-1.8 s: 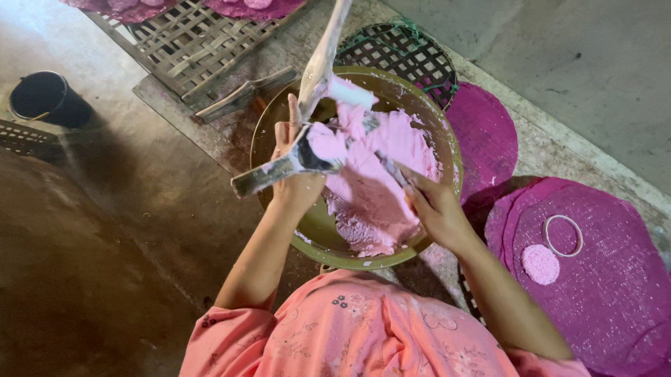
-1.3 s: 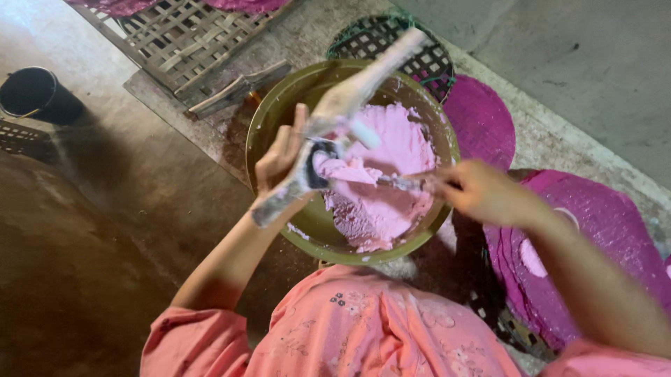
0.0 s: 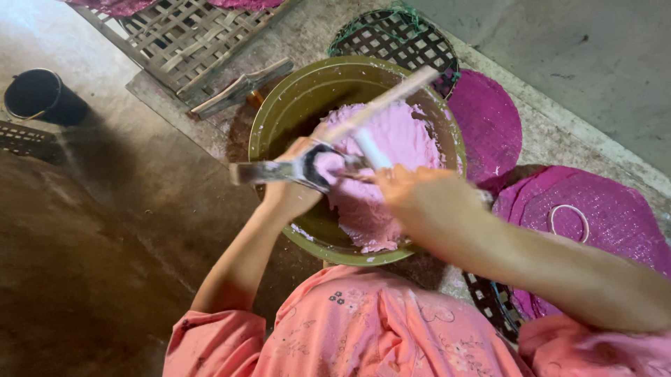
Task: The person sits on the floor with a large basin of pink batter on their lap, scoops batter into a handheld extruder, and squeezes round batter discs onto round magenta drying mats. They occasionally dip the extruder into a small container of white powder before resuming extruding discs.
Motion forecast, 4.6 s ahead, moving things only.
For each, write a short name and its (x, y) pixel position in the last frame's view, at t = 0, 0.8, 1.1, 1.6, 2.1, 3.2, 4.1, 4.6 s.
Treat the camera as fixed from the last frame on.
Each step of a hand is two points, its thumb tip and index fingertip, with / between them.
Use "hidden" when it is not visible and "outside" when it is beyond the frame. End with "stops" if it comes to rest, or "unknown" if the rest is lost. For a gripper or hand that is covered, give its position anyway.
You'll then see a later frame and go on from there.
wooden-handled extruder barrel with brass tube: (318, 168) (304, 140) (277, 152) (291, 144) (295, 166) (281, 174) (260, 170) (397, 240)
wooden-handled white extruder plunger: (354, 126) (320, 79) (335, 97) (324, 66) (357, 125) (327, 119) (305, 106) (523, 252)
flat metal spatula: (362, 176) (354, 175) (424, 103) (394, 135) (445, 143) (404, 148) (366, 191) (388, 205)
left hand: (333, 171)/(336, 151) (311, 142)/(305, 125) (302, 173)/(307, 154) (322, 171)/(321, 141) (311, 196)/(316, 171) (295, 200)/(301, 172) (284, 193)/(292, 172) (415, 263)/(419, 237)
right hand: (403, 197)/(389, 180) (373, 200)/(359, 170) (452, 129)/(440, 101) (399, 152)/(397, 129) (471, 155)/(450, 143) (419, 162)/(411, 145) (384, 188)/(366, 164) (525, 255)/(512, 217)

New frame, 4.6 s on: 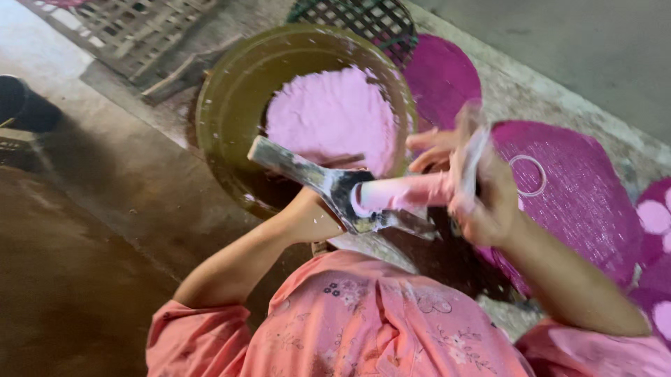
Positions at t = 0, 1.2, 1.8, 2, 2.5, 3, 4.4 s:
wooden-handled extruder barrel with brass tube: (351, 199) (616, 272) (581, 242) (604, 256) (588, 245) (596, 266) (512, 220)
wooden-handled white extruder plunger: (453, 188) (667, 321) (631, 285) (650, 298) (635, 291) (645, 312) (542, 212)
white ring mold: (525, 176) (525, 176) (479, 206) (494, 109) (445, 163) (477, 219) (484, 220)
stack of round magenta mesh mats: (556, 204) (532, 209) (521, 203) stops
left hand: (371, 220)/(373, 194) (466, 186)/(455, 158) (466, 192)/(465, 175) (460, 139)/(457, 136) (422, 184)/(422, 185) (459, 238)/(461, 236) (468, 137)/(480, 144)
right hand: (453, 190)/(443, 157) (597, 345)/(577, 300) (580, 315)/(558, 273) (589, 326)/(571, 287) (582, 318)/(559, 280) (586, 335)/(569, 293) (569, 237)/(560, 279)

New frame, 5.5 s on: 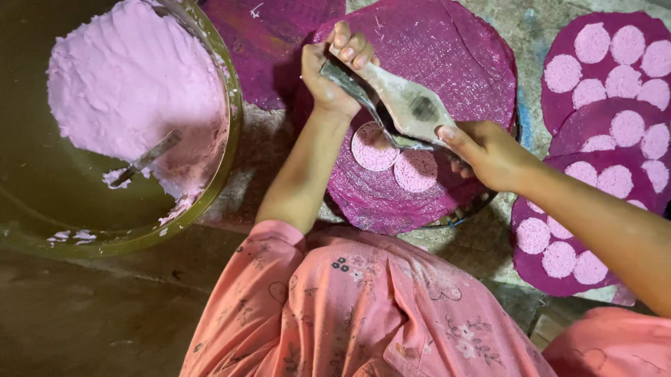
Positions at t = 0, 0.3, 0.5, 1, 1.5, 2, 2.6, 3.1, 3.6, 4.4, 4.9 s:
wooden-handled extruder barrel with brass tube: (388, 124) (385, 101) (440, 95) (497, 109) (458, 99) (363, 93) (369, 84) (381, 90) (309, 170) (107, 209) (105, 181)
wooden-handled white extruder plunger: (417, 108) (428, 103) (485, 96) (539, 119) (495, 104) (388, 68) (390, 64) (398, 68) (337, 134) (198, 173) (151, 129)
white ring mold: (375, 147) (375, 147) (375, 147) (379, 145) (357, 99) stops
left hand: (321, 32)/(336, 39) (332, 32)/(358, 33) (375, 163)/(370, 86) (370, 174)/(374, 102) (376, 97)/(344, 28) outside/(292, 8) outside/(301, 3) outside/(313, 15) (343, 154)/(364, 112) (122, 232)/(148, 212) (141, 200)/(142, 174)
right hand: (442, 130)/(443, 153) (450, 136)/(435, 141) (502, 144)/(463, 131) (552, 162)/(509, 133) (511, 142)/(468, 156) (422, 83)/(429, 117) (419, 79)/(426, 89) (422, 81)/(433, 95) (397, 180)/(431, 115) (237, 107)/(218, 111) (139, 63)/(131, 67)

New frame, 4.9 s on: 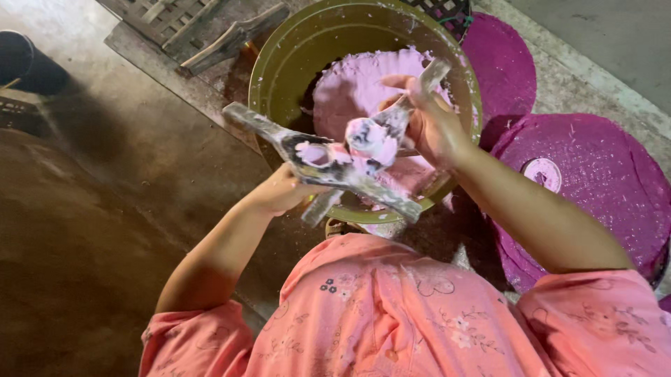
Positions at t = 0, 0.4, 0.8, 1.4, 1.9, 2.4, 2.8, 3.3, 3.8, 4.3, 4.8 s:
wooden-handled extruder barrel with brass tube: (312, 159) (297, 143) (277, 141) (284, 142) (282, 114) (353, 134) (313, 113) (335, 111) (344, 131) (323, 126) (325, 130)
wooden-handled white extruder plunger: (377, 136) (357, 93) (306, 72) (307, 74) (303, 51) (391, 92) (339, 46) (346, 18) (383, 65) (364, 84) (370, 80)
flat metal spatula: (402, 155) (402, 155) (382, 160) (362, 166) (427, 184) (403, 138) (411, 109) (409, 122) (419, 133) (411, 125) (405, 131)
left hand: (330, 184)/(340, 165) (320, 165)/(326, 155) (309, 142)/(293, 114) (315, 139)/(299, 118) (310, 110)/(289, 81) (377, 150)/(373, 127) (346, 111)/(333, 80) (350, 112)/(309, 52) (353, 118)/(336, 64) (352, 136)/(348, 111) (351, 137)/(352, 108)
right hand: (411, 90)/(392, 90) (414, 78)/(400, 78) (373, 163)/(373, 157) (391, 180)/(396, 183) (465, 193)/(429, 174) (437, 144)/(408, 133) (448, 133)/(428, 101) (416, 144)/(408, 138) (438, 138)/(422, 134) (481, 140)/(477, 135) (471, 149)/(466, 143)

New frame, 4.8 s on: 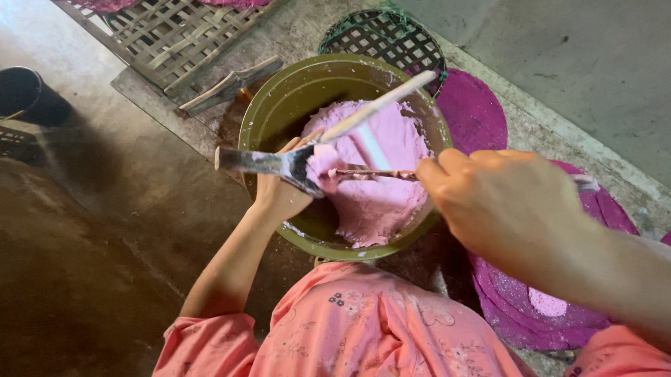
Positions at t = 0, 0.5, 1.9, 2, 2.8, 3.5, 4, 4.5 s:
wooden-handled extruder barrel with brass tube: (309, 170) (302, 172) (288, 134) (289, 138) (251, 156) (268, 168) (258, 165) (454, 261)
wooden-handled white extruder plunger: (351, 126) (346, 117) (311, 72) (311, 66) (267, 88) (289, 106) (282, 104) (617, 273)
flat metal spatula: (380, 174) (363, 160) (357, 188) (372, 164) (397, 197) (434, 193) stops
left hand: (334, 176)/(335, 151) (321, 169)/(315, 127) (312, 138)/(274, 85) (314, 137)/(274, 85) (284, 149)/(262, 119) (298, 164)/(281, 143) (284, 164)/(274, 146) (475, 297)/(488, 271)
right hand: (440, 192)/(436, 186) (439, 185)/(441, 178) (374, 203)/(357, 175) (385, 193)/(369, 164) (411, 208)/(397, 199) (358, 195)/(359, 193) (477, 167)/(450, 150) (663, 294)/(600, 189)

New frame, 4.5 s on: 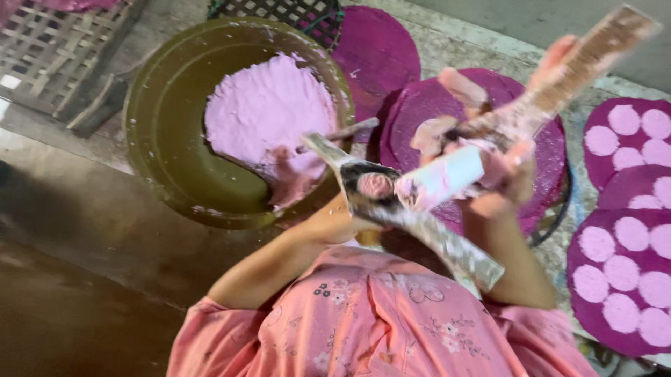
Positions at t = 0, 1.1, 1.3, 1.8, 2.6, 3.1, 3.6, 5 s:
wooden-handled extruder barrel with brass tube: (372, 192) (528, 177) (547, 171) (459, 211) (462, 152) (471, 155) (530, 158) (464, 169)
wooden-handled white extruder plunger: (484, 152) (585, 204) (607, 201) (517, 195) (500, 141) (517, 154) (581, 185) (509, 156)
white ring mold: (436, 139) (436, 139) (436, 139) (436, 139) (436, 139) (436, 139) (434, 170) (459, 131)
stack of round magenta mesh mats: (472, 152) (465, 157) (465, 164) (488, 159) stops
left hand: (397, 219)/(406, 191) (397, 118)/(371, 106) (396, 153)/(392, 134) (427, 118)/(473, 92) (432, 64)/(454, 62) (417, 177)/(418, 137) (422, 200)/(425, 138) (429, 73)/(473, 73)
right hand: (516, 157)/(458, 77) (550, 257)/(522, 212) (566, 251)/(544, 205) (548, 223)/(485, 241) (521, 180)/(505, 207) (547, 190)/(496, 192) (590, 221)/(514, 190) (540, 183)/(492, 201)

